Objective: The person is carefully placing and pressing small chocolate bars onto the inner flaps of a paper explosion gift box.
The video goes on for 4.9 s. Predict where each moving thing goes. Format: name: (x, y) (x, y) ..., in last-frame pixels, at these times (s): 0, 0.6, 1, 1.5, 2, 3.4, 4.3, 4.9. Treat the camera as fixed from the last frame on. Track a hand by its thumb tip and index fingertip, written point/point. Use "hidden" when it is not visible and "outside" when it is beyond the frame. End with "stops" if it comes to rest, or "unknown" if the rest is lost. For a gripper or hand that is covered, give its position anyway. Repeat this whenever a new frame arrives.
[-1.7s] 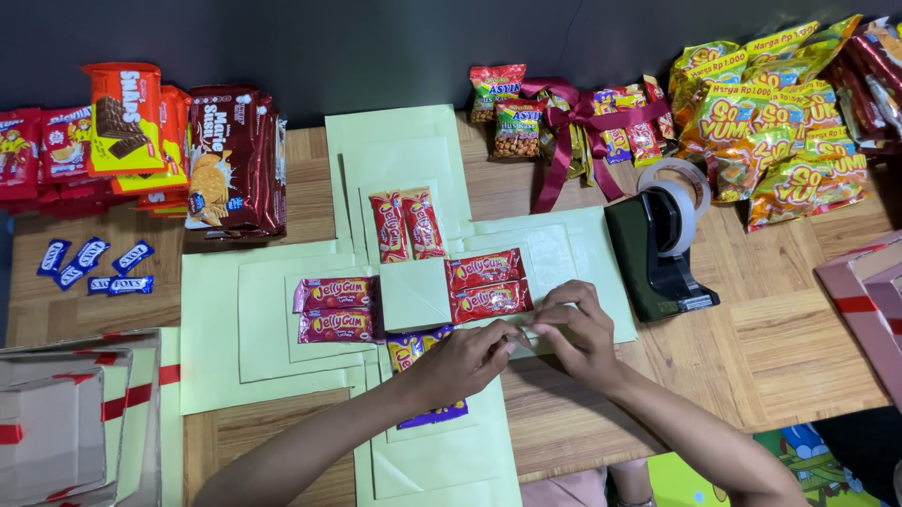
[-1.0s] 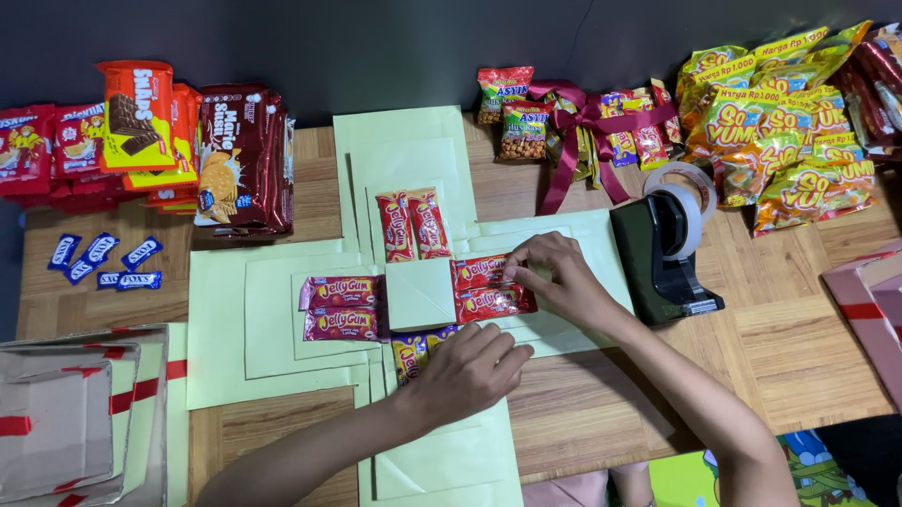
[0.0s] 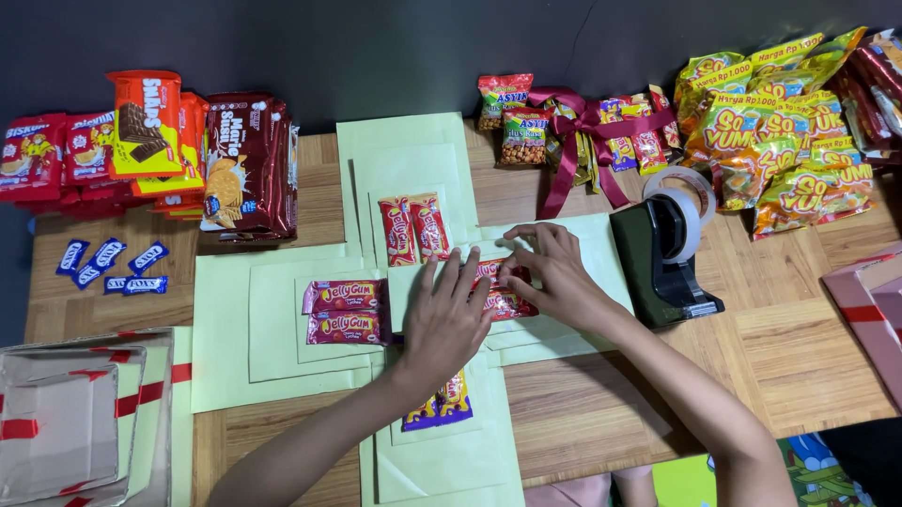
right hand: (505, 284)/(509, 279) (506, 289)/(508, 279) (505, 295)/(506, 276) (507, 293)/(506, 273) (503, 292)/(504, 262) (503, 292)/(498, 276) (509, 306)/(502, 271) (517, 298)/(504, 267)

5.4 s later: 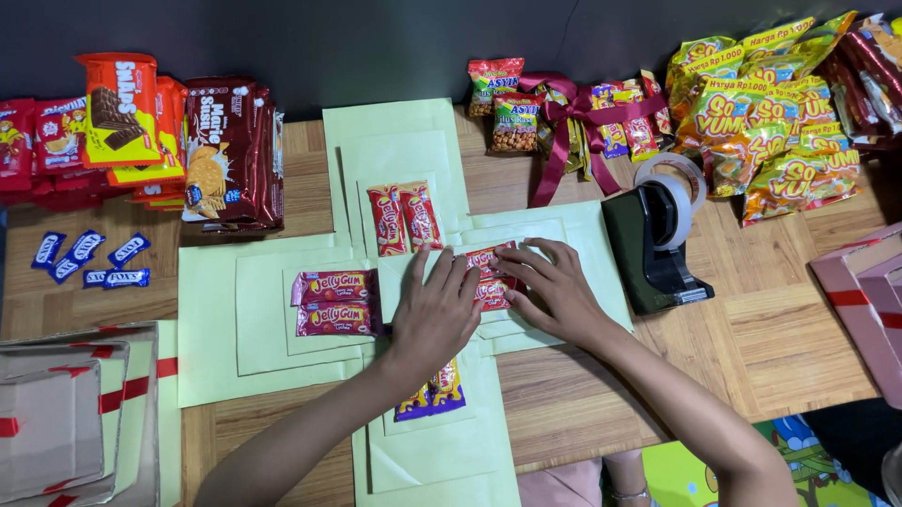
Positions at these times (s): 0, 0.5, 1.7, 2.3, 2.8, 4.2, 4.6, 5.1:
left hand: (482, 301)/(475, 272) (482, 302)/(474, 272) (529, 364)/(541, 337) (578, 385)/(585, 374) stops
right hand: (506, 293)/(495, 265) (506, 292)/(497, 264) (701, 253)/(698, 243) (699, 276)/(694, 287) (704, 273)/(698, 280) (708, 305)/(700, 313) stops

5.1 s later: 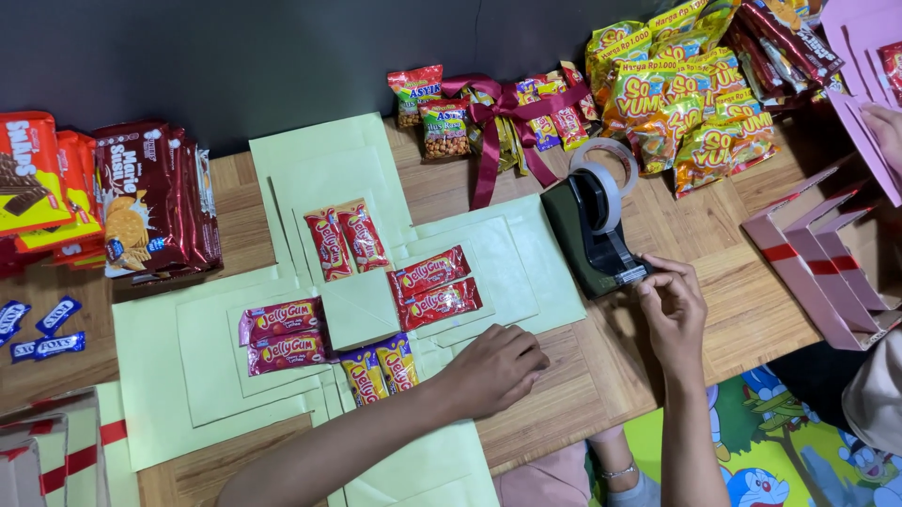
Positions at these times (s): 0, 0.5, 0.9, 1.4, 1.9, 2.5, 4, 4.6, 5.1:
piece of clear tape: (637, 283) (635, 285) (653, 294) (521, 322) (467, 309) (461, 305) (443, 280) (418, 253) (410, 259)
left hand: (535, 377)/(542, 364) (534, 377)/(541, 364) (536, 374)/(545, 362) (520, 341)/(521, 289) (460, 328)/(461, 304) (455, 318)/(460, 298) (452, 322)/(457, 298) (469, 343)/(467, 312) (451, 316)/(423, 290)
right hand: (644, 283)/(639, 288) (640, 283)/(638, 289) (683, 297)/(654, 299) (566, 301)/(528, 310) (505, 295)/(478, 316) (499, 287)/(471, 316) (444, 273)/(438, 271) (418, 248)/(414, 250) (414, 264)/(411, 253)

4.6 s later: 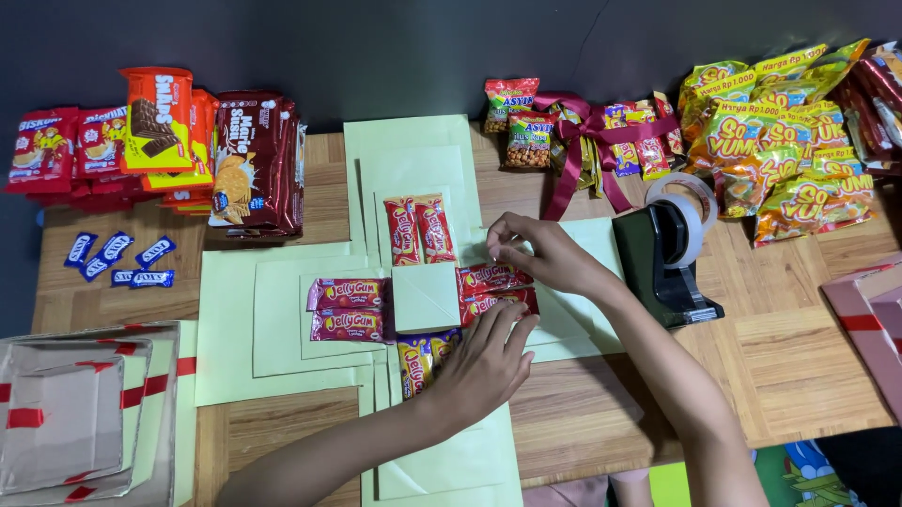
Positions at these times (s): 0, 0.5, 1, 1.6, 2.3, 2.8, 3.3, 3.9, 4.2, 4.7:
left hand: (528, 349)/(532, 319) (511, 320)/(488, 290) (508, 322)/(485, 292) stops
right hand: (496, 249)/(491, 249) (486, 263)/(484, 252) (483, 267)/(480, 255) (486, 272)/(484, 256) (491, 274)/(483, 247) (492, 273)/(487, 263) (491, 263)/(485, 259) (498, 262)/(487, 260) stops

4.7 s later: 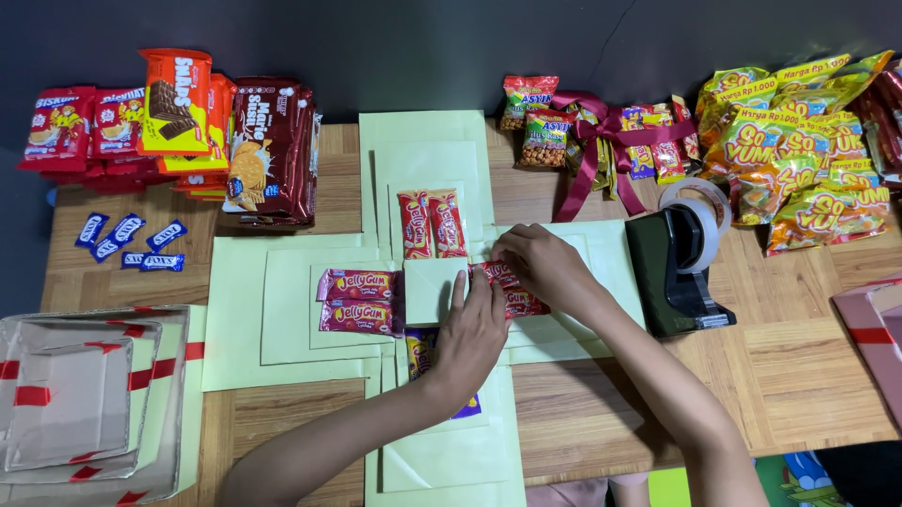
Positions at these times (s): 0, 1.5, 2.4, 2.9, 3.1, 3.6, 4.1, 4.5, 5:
left hand: (511, 321)/(495, 289) (513, 325)/(493, 288) (512, 324)/(496, 290) (496, 324)/(496, 292) (502, 328)/(496, 293) (491, 307)/(482, 275) (499, 310)/(492, 271) (490, 313)/(488, 273) (486, 316)/(488, 275)
right hand: (510, 259)/(497, 256) (489, 251)/(491, 252) (524, 263)/(510, 253) (515, 318)/(508, 272) (516, 318)/(506, 272) (526, 302)/(518, 261) (527, 303)/(518, 267) (527, 307)/(515, 271) (527, 311)/(515, 275)

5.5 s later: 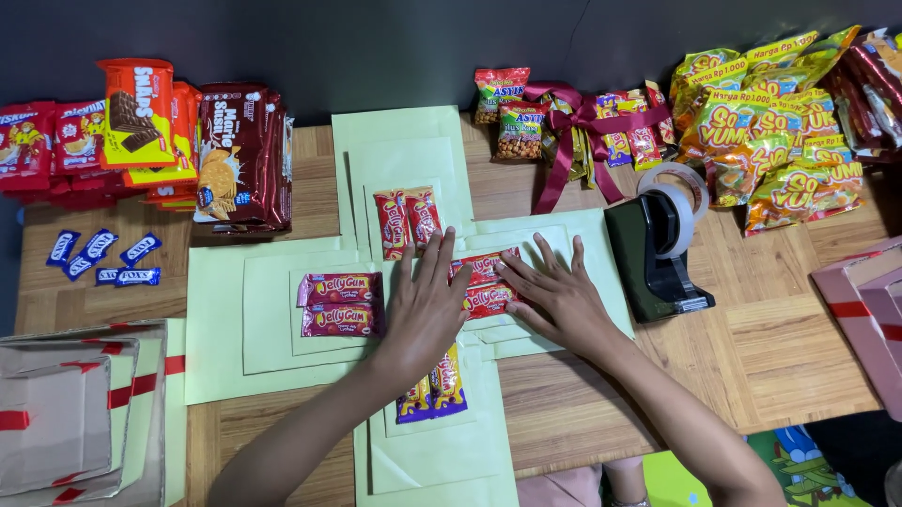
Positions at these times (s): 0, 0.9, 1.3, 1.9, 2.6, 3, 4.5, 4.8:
piece of clear tape: hidden hidden hidden hidden (708, 314) (702, 319) (631, 348) (497, 352)
left hand: (463, 311)/(467, 270) (519, 334)/(524, 300) (643, 368)/(643, 360) (646, 344)/(641, 348) (637, 339)/(633, 343) (637, 338)/(634, 340) (609, 300)/(612, 283) (473, 282)/(478, 270)
right hand: (508, 306)/(496, 270) (652, 286)/(638, 286) (704, 287)/(703, 285) (708, 280)/(703, 287) (712, 317)/(705, 331) (709, 319)/(701, 328) (657, 335)/(661, 330) (510, 346)/(533, 298)

